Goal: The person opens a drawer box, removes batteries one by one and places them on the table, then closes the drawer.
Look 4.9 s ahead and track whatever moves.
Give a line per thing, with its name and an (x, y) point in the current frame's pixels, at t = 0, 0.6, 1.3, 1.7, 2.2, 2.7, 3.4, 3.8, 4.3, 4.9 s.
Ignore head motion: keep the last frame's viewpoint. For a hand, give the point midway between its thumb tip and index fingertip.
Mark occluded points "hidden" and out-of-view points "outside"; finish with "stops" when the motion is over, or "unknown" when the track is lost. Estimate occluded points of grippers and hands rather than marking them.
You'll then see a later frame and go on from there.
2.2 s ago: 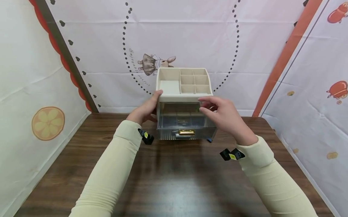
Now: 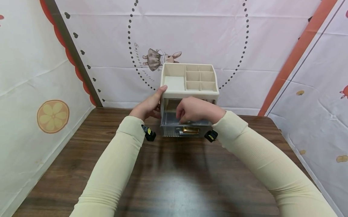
black battery with silver end: (180, 129) (180, 129) (180, 123) (183, 119) (192, 115) (204, 112) (212, 112) (217, 114) (221, 115) (227, 119)
right hand: (177, 122) (179, 124) (180, 123) (182, 119) (190, 116) (201, 113) (209, 111) (212, 112) (217, 113) (222, 116)

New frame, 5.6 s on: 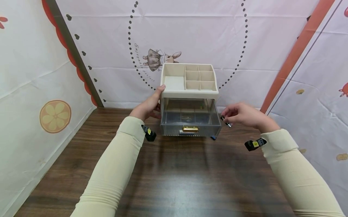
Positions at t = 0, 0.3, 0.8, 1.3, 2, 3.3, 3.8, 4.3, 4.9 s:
black battery with silver end: (226, 122) (225, 125) (225, 129) (224, 132) (223, 134) (220, 137) stops
right hand: (221, 119) (220, 122) (219, 125) (219, 128) (218, 131) stops

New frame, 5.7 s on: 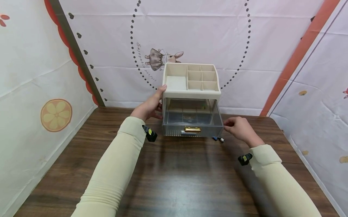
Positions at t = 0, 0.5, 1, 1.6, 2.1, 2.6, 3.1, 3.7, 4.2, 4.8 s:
right hand: (222, 127) (223, 123) (222, 119) (224, 114) (221, 110) (211, 109) (198, 115) (190, 119) (188, 122) (186, 124)

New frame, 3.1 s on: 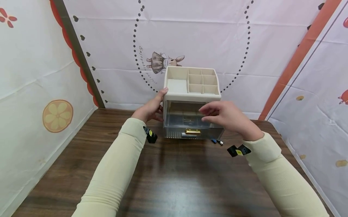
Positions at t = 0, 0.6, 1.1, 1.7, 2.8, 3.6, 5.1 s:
pale blue and white battery: (189, 135) (189, 135) (189, 135) (189, 135) (188, 133) (187, 124) (201, 118)
right hand: (199, 117) (191, 121) (189, 124) (187, 126) (187, 128) (186, 124) (197, 120)

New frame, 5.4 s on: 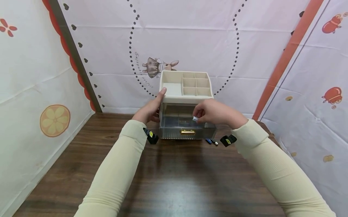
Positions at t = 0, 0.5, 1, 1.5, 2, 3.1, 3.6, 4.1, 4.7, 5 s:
pale blue and white battery: (196, 119) (198, 116) (210, 111) (220, 113) (221, 122) (220, 133) (219, 137) (219, 140) stops
right hand: (193, 120) (196, 117) (206, 110) (216, 111) (218, 121) (217, 132) (216, 136) stops

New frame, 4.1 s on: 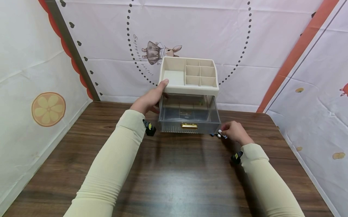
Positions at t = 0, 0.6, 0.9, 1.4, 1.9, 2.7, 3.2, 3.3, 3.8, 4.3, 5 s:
clear plastic drawer with gold handle: (189, 118) (189, 118) (189, 118) (189, 118) (189, 118) (189, 117) (190, 115) (190, 115) (189, 112) (188, 107) (187, 100)
right hand: (220, 133) (220, 133) (220, 132) (219, 127) (220, 122) (212, 124) (211, 122) (211, 121) (212, 121) (209, 115) (207, 105)

